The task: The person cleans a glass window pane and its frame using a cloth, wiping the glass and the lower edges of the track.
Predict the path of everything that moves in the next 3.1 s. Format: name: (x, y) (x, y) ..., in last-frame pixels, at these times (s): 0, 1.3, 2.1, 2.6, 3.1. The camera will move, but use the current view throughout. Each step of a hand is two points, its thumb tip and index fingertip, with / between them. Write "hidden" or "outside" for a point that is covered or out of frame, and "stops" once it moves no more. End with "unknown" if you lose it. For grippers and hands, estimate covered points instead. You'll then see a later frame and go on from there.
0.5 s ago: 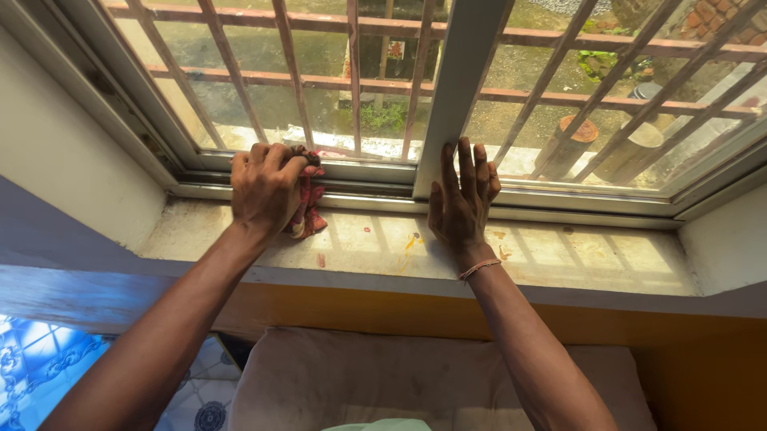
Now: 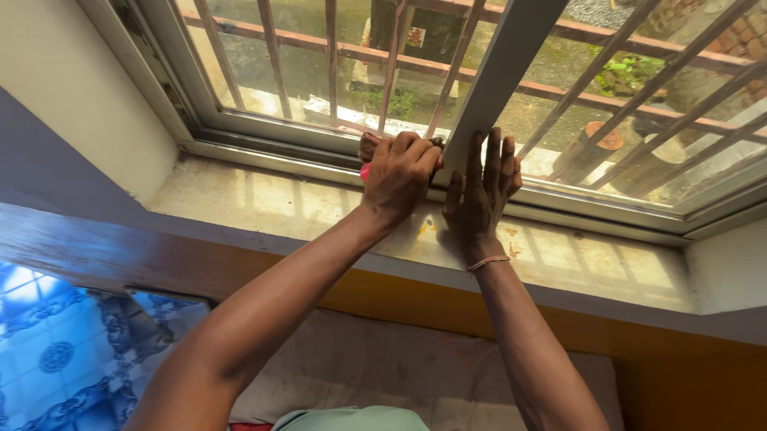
red patterned cloth: (372, 158) (406, 167) (249, 143) (234, 147) (239, 136)
left hand: (437, 163)/(436, 158) (404, 158)/(407, 155) (248, 129)/(248, 122) (226, 114)/(221, 117) (269, 131)/(277, 132)

